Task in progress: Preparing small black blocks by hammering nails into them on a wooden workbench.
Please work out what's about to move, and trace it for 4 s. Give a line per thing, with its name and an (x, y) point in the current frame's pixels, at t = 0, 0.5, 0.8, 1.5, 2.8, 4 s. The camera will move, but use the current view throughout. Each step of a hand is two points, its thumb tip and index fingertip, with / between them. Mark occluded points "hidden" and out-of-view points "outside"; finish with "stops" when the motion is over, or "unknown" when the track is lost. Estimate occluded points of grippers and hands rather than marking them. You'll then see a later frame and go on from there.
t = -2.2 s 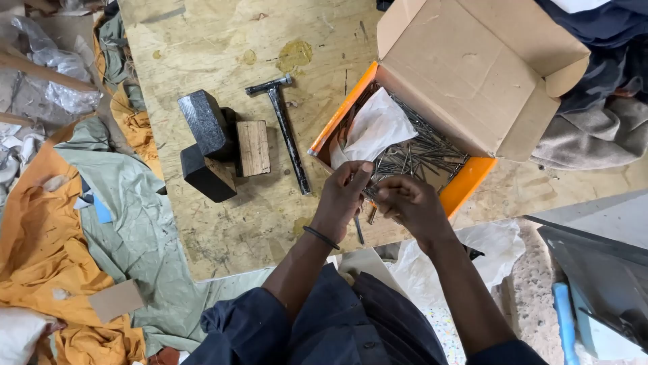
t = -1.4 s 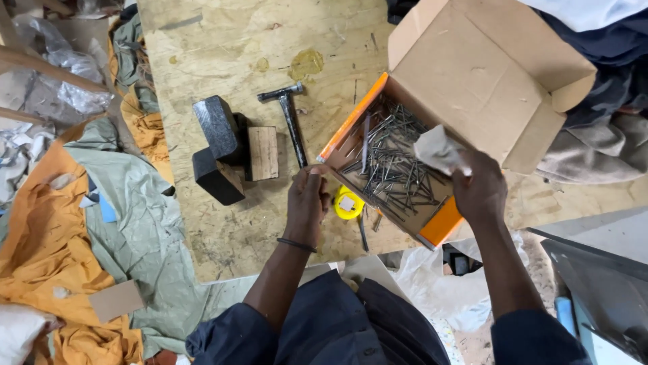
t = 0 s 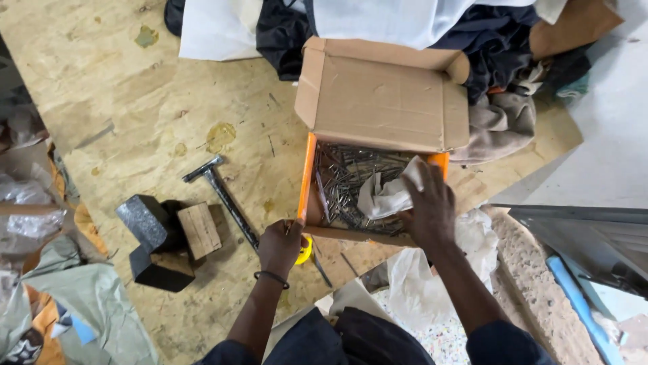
small white plastic bag: (390, 193) (432, 146) (423, 105) (376, 91) stops
black metal hammer: (225, 198) (225, 198) (225, 198) (222, 197) (230, 234) (229, 274)
black block with speckled wood face: (160, 270) (160, 270) (160, 270) (160, 270) (166, 299) (147, 203)
black bevelled block: (174, 223) (174, 223) (174, 223) hidden (229, 262) (205, 240)
left hand: (304, 222)/(305, 235) (296, 222)/(292, 223) (269, 224)/(283, 221) (178, 286)/(195, 282) (169, 307)/(164, 320) (127, 297)/(165, 287)
right hand: (400, 214)/(404, 176) (442, 150)/(447, 143) (417, 131)/(446, 100) (234, 247)/(232, 220) (209, 289)/(239, 267) (217, 314)/(226, 305)

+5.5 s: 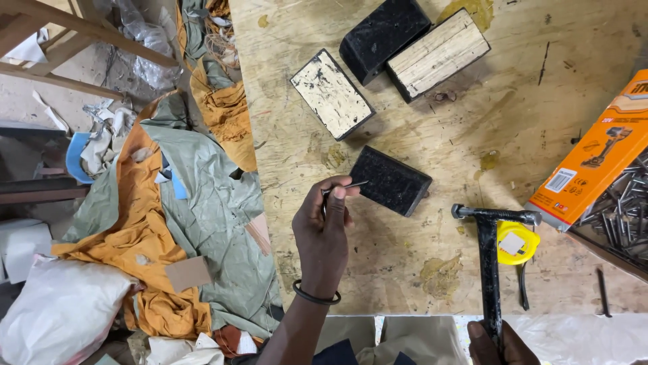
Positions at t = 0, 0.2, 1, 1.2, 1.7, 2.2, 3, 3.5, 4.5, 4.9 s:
black metal hammer: (489, 264) (486, 266) (462, 272) (429, 250) (465, 256) (434, 235) (484, 250) (530, 243) (500, 251) (489, 254)
small bunch of nails: (325, 206) (325, 205) hidden hidden hidden hidden hidden (421, 287) (359, 220) (341, 230)
steel nail: (347, 187) (350, 185) (369, 190) (369, 189) (370, 187) (373, 187) stops
steel nail: hidden hidden hidden hidden hidden hidden hidden (459, 300) (369, 195) (358, 209)
left hand: (337, 188)/(349, 181) (340, 186)/(352, 181) (368, 189)/(377, 181) (366, 189)/(374, 183) (366, 188)/(375, 186) (371, 189)/(377, 185) (459, 324)/(444, 303) (456, 293)/(457, 295) (377, 201)/(385, 197) (363, 210)/(368, 204)
right hand: (472, 322)/(471, 341) (469, 324)/(469, 347) (474, 349)/(470, 359) (444, 316)/(467, 322) (464, 343)/(469, 345) (437, 295)/(463, 327) (436, 312)/(434, 325) (469, 299)/(469, 308) unknown

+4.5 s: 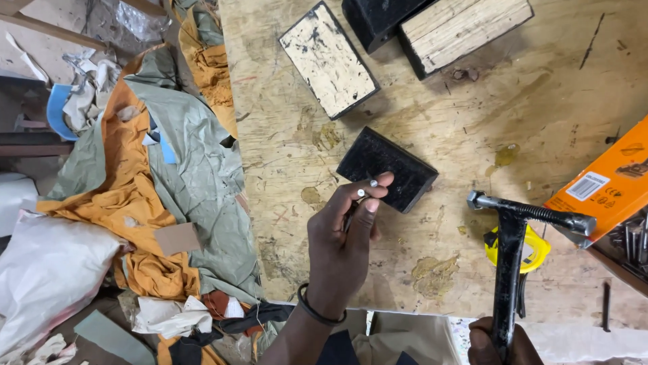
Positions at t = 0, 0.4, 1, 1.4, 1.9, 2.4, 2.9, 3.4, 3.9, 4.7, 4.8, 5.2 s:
black metal hammer: (502, 259) (489, 260) (487, 257) (476, 260) (451, 311) (426, 325) (402, 340) (394, 351) (419, 333) (435, 348) (439, 357) (452, 343)
small bunch of nails: (347, 221) (326, 230) (307, 210) (292, 194) hidden hidden hidden hidden hidden hidden hidden hidden
steel nail: (361, 193) (342, 208) (379, 242) (320, 168) (394, 174) (404, 188) (399, 177) (400, 186) (403, 184) (406, 203) (407, 198) (406, 189)
left hand: (371, 201)/(381, 197) (353, 209)/(359, 202) (384, 242)/(400, 237) (333, 177)/(345, 167) (398, 188)/(411, 187) (403, 192)/(416, 194) (397, 188)/(411, 191) (399, 193)/(411, 196) (401, 196)/(416, 191) (399, 201)/(413, 202) (399, 200)/(413, 201) (398, 195)/(412, 196)

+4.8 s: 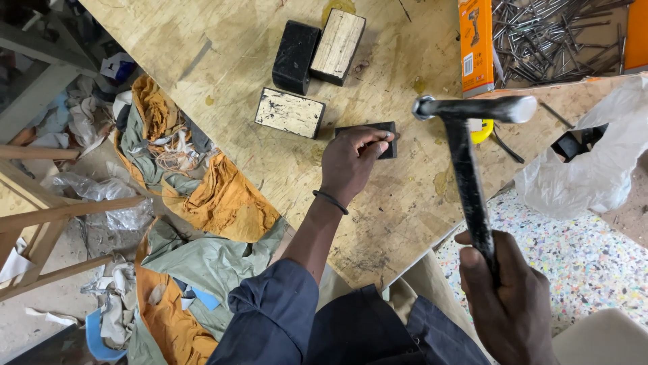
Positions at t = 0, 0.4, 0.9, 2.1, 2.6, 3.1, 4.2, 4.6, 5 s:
black metal hammer: (468, 182) (466, 169) (486, 190) (445, 170) (483, 194) (481, 190) (409, 194) (437, 182) (492, 176)
black bevelled block: (368, 141) (368, 141) (368, 141) (368, 141) (365, 143) (384, 122) (391, 106) stops
steel nail: hidden hidden hidden hidden (360, 145) (382, 120) (393, 101) stops
steel nail: (387, 137) (382, 133) (388, 143) hidden (384, 143) (404, 118) (416, 100) stops
left hand: (384, 143)/(392, 138) (381, 141)/(389, 136) (384, 147)/(389, 143) (382, 145)/(385, 141) (361, 171)/(345, 122) (374, 145)/(363, 106) (390, 229)/(428, 224) (415, 237)/(422, 249) (296, 151)/(302, 159)
right hand: (464, 249)/(459, 247) (469, 241)/(460, 247) (461, 250)/(459, 261) (441, 227)/(446, 249) (474, 250)/(482, 278) (470, 251)/(474, 277) (402, 242)/(415, 256) (421, 221)/(426, 233) (452, 216)/(438, 202)

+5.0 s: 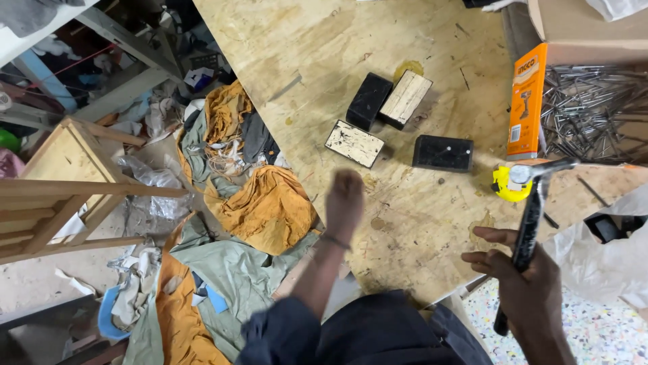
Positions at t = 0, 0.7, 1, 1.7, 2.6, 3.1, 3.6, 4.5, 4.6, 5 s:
black metal hammer: (530, 225) (535, 246) (523, 247) (475, 260) (511, 270) (496, 273) (457, 261) (447, 261) (466, 276) (447, 266)
black block with speckled wood face: (354, 144) (362, 159) (372, 187) (412, 230) stops
steel nail: hidden hidden hidden (414, 255) (396, 223) (393, 220) hidden hidden hidden hidden
left hand: (358, 174)/(360, 182) (354, 141)/(341, 171) (370, 200)/(347, 180) (406, 240)/(423, 247) (397, 223)/(405, 222) (399, 224)/(405, 223) (408, 229)/(411, 226) stops
right hand: (488, 253)/(477, 239) (498, 267)/(486, 260) (490, 265)/(485, 260) (443, 286)/(445, 281) (493, 293)/(492, 285) (483, 300)/(481, 298) (465, 307)/(472, 304) (457, 306)/(474, 304) (464, 311)/(479, 313) (458, 301)/(476, 301)

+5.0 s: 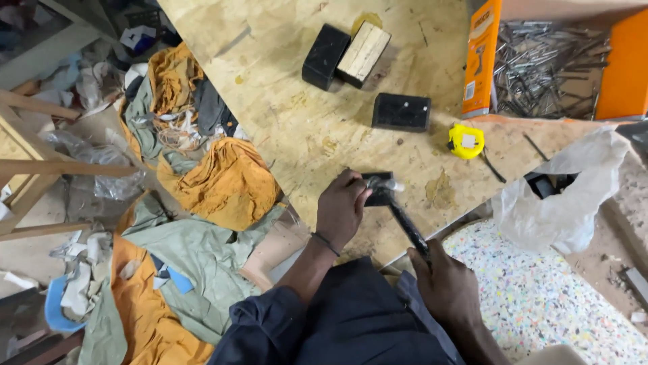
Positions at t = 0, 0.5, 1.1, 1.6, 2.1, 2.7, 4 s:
black metal hammer: (405, 220) (437, 208) (425, 216) (446, 205) (469, 215) (468, 211) (443, 244)
steel nail: hidden hidden (395, 248) (370, 200) (373, 197) (375, 196) (391, 189)
left hand: (370, 184)/(369, 187) (354, 188)/(357, 175) (393, 215)/(400, 212) (377, 203)/(387, 199) (375, 198)/(381, 184) (374, 199)/(382, 185) (389, 192)/(389, 187)
right hand: (415, 252)/(431, 252) (422, 251)/(430, 259) (404, 261)/(402, 265) (431, 252)/(433, 245) (451, 259)/(450, 249) (453, 259)/(452, 247) (452, 283)/(466, 279)

